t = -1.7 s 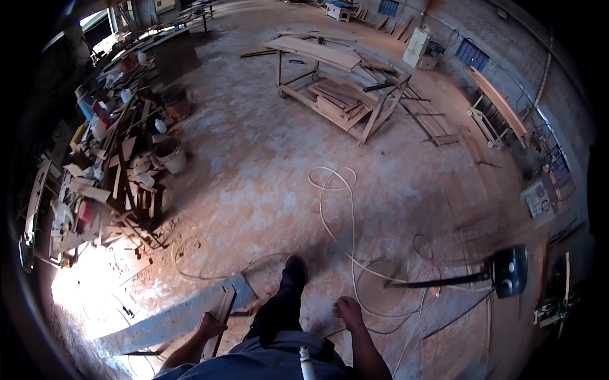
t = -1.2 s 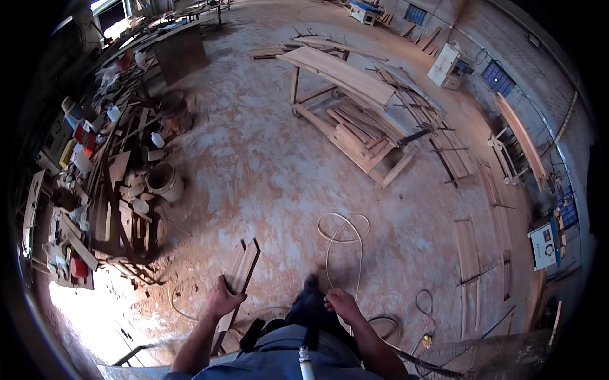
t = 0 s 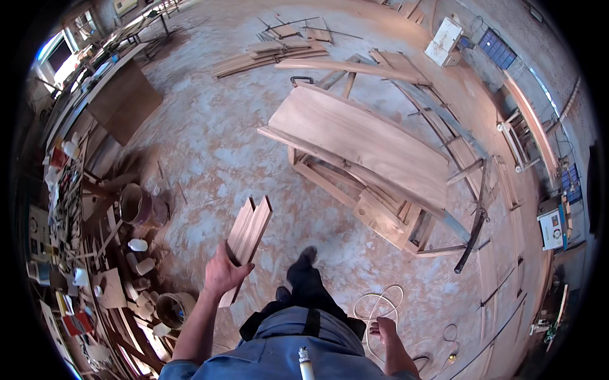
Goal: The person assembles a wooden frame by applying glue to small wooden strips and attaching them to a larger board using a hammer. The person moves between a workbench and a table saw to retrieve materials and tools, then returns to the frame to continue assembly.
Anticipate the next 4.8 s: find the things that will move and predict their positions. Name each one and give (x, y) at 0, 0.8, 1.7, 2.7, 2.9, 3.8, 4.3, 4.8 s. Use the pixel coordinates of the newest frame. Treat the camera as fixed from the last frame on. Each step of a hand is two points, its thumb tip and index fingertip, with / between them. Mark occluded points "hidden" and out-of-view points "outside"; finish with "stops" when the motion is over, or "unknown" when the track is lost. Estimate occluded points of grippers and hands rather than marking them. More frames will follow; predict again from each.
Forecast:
grooved wooden strip: (235, 249) (295, 74) (325, 68) (254, 116) (273, 101) (282, 172) (177, 231) (135, 277)
grooved wooden strip: (247, 249) (311, 65) (338, 66) (338, 56) (338, 56) hidden hidden hidden
left hand: (251, 267)/(224, 242) (303, 82)/(293, 71) (339, 71)/(325, 61) (262, 106)/(260, 113) (280, 95)/(280, 100) (271, 164)/(282, 171) (175, 214)/(181, 227) (132, 267)/(138, 277)
right hand: (376, 317)/(373, 319) (356, 301)/(353, 302) (299, 298)/(295, 302) (353, 275)/(348, 277) (325, 295)/(321, 295) (177, 242)/(178, 239) (121, 234)/(125, 228) (74, 245)/(77, 245)

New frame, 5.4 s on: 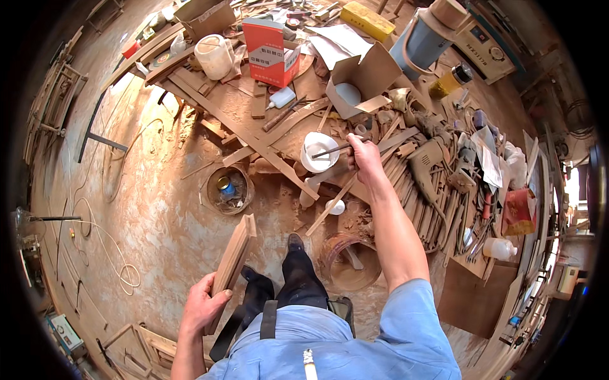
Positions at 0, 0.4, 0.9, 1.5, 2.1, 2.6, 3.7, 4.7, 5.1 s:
grooved wooden strip: (228, 273) (241, 259) (241, 264) (232, 280) (221, 291) (225, 295) (224, 294) (226, 298) (221, 280)
dark-handled glue brush: (338, 148) (338, 154) (349, 147) (290, 212) (265, 243) (270, 227) (265, 243) (254, 247) (309, 187)
left hand: (230, 293)/(225, 276) (242, 277)/(239, 262) (238, 282)/(243, 268) (228, 299)/(236, 285) (219, 306)/(227, 293) (224, 313)/(231, 297) (223, 310)/(230, 297) (224, 315)/(229, 297) (226, 306)/(216, 288)
right hand: (350, 133)/(348, 141) (344, 151)/(342, 151) (384, 133)/(372, 143) (332, 187)/(321, 195) (305, 219)/(297, 226) (313, 205)/(303, 212) (303, 222)/(295, 227) (276, 228)/(274, 239) (343, 169)/(335, 175)

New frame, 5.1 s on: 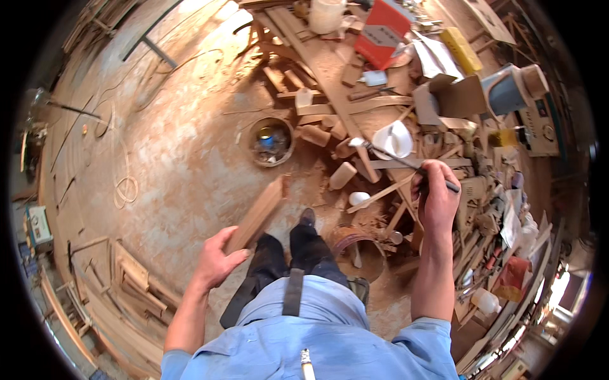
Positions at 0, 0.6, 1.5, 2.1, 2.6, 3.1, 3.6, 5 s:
grooved wooden strip: (250, 223) (197, 198) (227, 198) (220, 203) (221, 202) (218, 198) stops
dark-handled glue brush: (405, 163) (405, 150) (359, 205) (354, 213) (347, 204) (349, 206) (335, 212) (326, 218)
left hand: (245, 253)/(240, 231) (191, 200)/(189, 185) (212, 202)/(210, 186) (208, 207)/(206, 191) (204, 204)/(206, 192) (198, 202)/(203, 192) (200, 201)/(207, 192) (198, 202)/(201, 194)
right hand: (430, 163)/(420, 165) (414, 148)/(411, 148) (388, 195)/(378, 203) (387, 214)/(374, 214) (373, 209)/(365, 208) (373, 213)/(366, 211) (361, 215)/(351, 215) (335, 241)/(335, 230)

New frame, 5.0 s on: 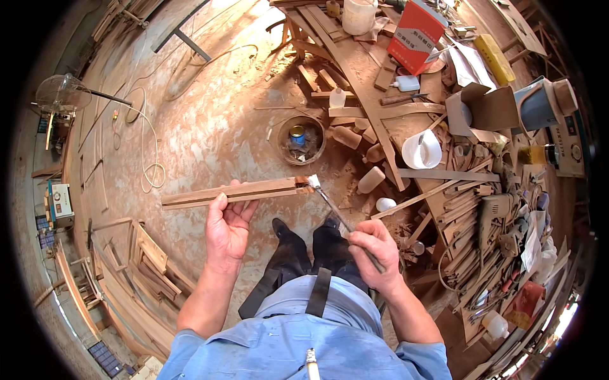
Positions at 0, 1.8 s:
grooved wooden strip: (238, 193) (183, 255)
left hand: (221, 195)/(225, 188) (186, 253)/(187, 246)
right hand: (353, 248)/(354, 237) (478, 150)/(455, 148)

